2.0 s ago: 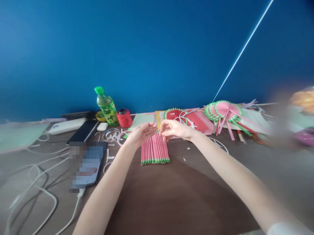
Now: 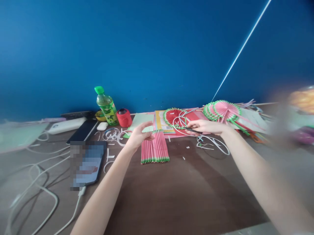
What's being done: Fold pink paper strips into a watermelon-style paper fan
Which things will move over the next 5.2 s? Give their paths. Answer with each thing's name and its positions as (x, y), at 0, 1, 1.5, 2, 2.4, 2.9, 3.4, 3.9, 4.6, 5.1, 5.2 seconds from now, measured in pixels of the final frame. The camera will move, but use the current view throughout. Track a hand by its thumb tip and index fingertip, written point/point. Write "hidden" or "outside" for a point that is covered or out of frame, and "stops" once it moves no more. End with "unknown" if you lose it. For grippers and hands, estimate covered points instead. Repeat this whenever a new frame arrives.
pink pleated paper with green edges: (155, 148) (155, 148) (155, 148) (155, 148) (155, 148) (155, 148) (155, 148) (155, 145) (154, 139) (154, 132) (155, 132)
black-handled scissors: (189, 129) (159, 130) (162, 124) (184, 121) (188, 123) stops
left hand: (152, 133)/(153, 123) (153, 136)/(154, 133) (150, 135)/(149, 134) (137, 127)/(136, 123) (138, 126)/(138, 121) (125, 131)/(127, 123) (141, 138)/(139, 144) (149, 143)/(148, 141) (157, 136)/(155, 133) (157, 130)/(154, 126) (155, 131)/(154, 127)
right hand: (188, 130)/(186, 131) (163, 132)/(164, 137) (166, 126)/(166, 132) (184, 125)/(187, 122) (154, 131)/(153, 130) (165, 124)/(165, 128) (169, 131)/(169, 133) (162, 136)/(163, 138) (158, 129)/(160, 131) unknown

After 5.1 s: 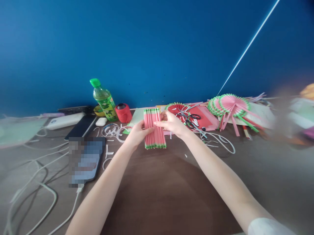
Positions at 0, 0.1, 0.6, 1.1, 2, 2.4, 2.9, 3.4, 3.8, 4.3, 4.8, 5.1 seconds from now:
pink pleated paper with green edges: (154, 129) (154, 128) (152, 122) (152, 121) (154, 126) (155, 124) (151, 120) stops
left hand: (156, 127)/(154, 122) (155, 127)/(153, 123) (149, 127)/(150, 121) (147, 127)/(148, 122) (147, 131)/(150, 126) (148, 130)/(151, 125) (146, 124)/(149, 115) (151, 130)/(149, 115) (149, 131)/(150, 119) (152, 126)/(151, 119) stops

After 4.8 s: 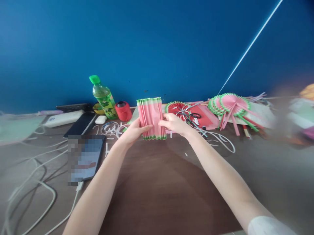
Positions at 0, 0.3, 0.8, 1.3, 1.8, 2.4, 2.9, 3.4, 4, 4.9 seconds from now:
pink pleated paper with green edges: (151, 119) (152, 119) (151, 119) (152, 124) (154, 125) (155, 124) (154, 123) (155, 125) (152, 128) (154, 126)
left hand: (154, 125)/(153, 117) (153, 125)/(152, 118) (151, 121)/(151, 117) (153, 122)/(154, 120) (156, 124)/(156, 120) (161, 127)/(159, 117) (156, 124)/(156, 119) (156, 128)/(158, 123) (158, 129)/(159, 124) (149, 119)/(152, 117)
right hand: (158, 123)/(161, 124) (156, 119)/(160, 121) (156, 116)/(155, 119) (157, 125)/(157, 123) (158, 126)/(159, 123) (155, 123)/(155, 118) (157, 120)/(157, 118) (155, 122)/(155, 119) (154, 124)/(157, 123) (156, 124)/(155, 123)

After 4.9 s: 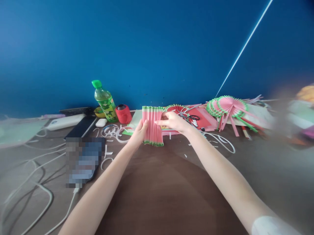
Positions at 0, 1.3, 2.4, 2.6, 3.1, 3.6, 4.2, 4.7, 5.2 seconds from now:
pink pleated paper with green edges: (153, 126) (152, 127) (151, 132) (149, 130) (156, 138) (152, 130) (152, 129) (151, 132) (154, 145)
left hand: (148, 119)/(151, 118) (154, 130)/(155, 129) (153, 128)/(155, 129) (151, 127)/(154, 128) (161, 138)/(159, 135) (148, 118)/(155, 128) (148, 120)/(157, 124) (152, 125)/(156, 138) (161, 139)/(160, 144)
right hand: (154, 124)/(154, 123) (156, 127)/(154, 127) (159, 124)/(155, 121) (158, 127)/(159, 129) (147, 122)/(144, 126) (155, 126)/(157, 131) (156, 129)/(159, 130) (155, 131)/(159, 132) (160, 139)/(161, 137)

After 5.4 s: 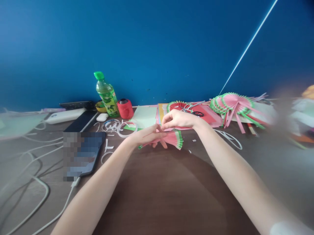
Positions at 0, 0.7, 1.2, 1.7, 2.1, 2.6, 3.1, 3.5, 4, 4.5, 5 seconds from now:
pink pleated paper with green edges: (161, 138) (153, 124) (152, 121) (160, 128) (163, 139) (155, 134) (152, 116) (159, 128) (157, 135) (152, 115) (153, 114)
left hand: (168, 135)/(164, 136) (153, 115)/(160, 119) (152, 111)/(154, 118) (162, 123)/(156, 128) (167, 140)/(161, 143) (161, 128)/(158, 130) (152, 115)/(150, 117) (159, 128)/(156, 128) (162, 134)/(159, 134) (150, 118)/(149, 119) (152, 114)/(149, 117)
right hand: (162, 130)/(164, 131) (153, 125)/(154, 128) (158, 122)/(160, 123) (162, 118)/(162, 124) (164, 131)/(166, 133) (157, 123)/(160, 125) (158, 119)/(162, 121) (161, 123)/(163, 126) (162, 126)/(163, 130) (152, 116)/(154, 120) (154, 115)/(159, 117)

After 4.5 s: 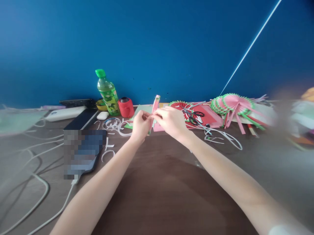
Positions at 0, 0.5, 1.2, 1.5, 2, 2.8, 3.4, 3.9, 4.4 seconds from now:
pink pleated paper with green edges: (154, 114) (154, 112) (154, 116) (153, 113) (152, 122) (152, 134) (159, 138) (161, 136) (161, 135)
left hand: (152, 117)/(150, 118) (153, 113)/(151, 116) (155, 116)/(151, 123) (157, 116)/(155, 119) (151, 116)/(149, 120) (157, 126)/(155, 126) (160, 133)/(159, 129) (161, 133)/(159, 131) (160, 125)/(156, 128)
right hand: (153, 114)/(155, 119) (155, 114)/(160, 116) (156, 115)/(160, 115) (159, 112)/(163, 112) (156, 114)/(160, 116) (155, 127)/(158, 129) (156, 128)/(160, 130) (156, 129)/(159, 122) (159, 123)/(159, 123)

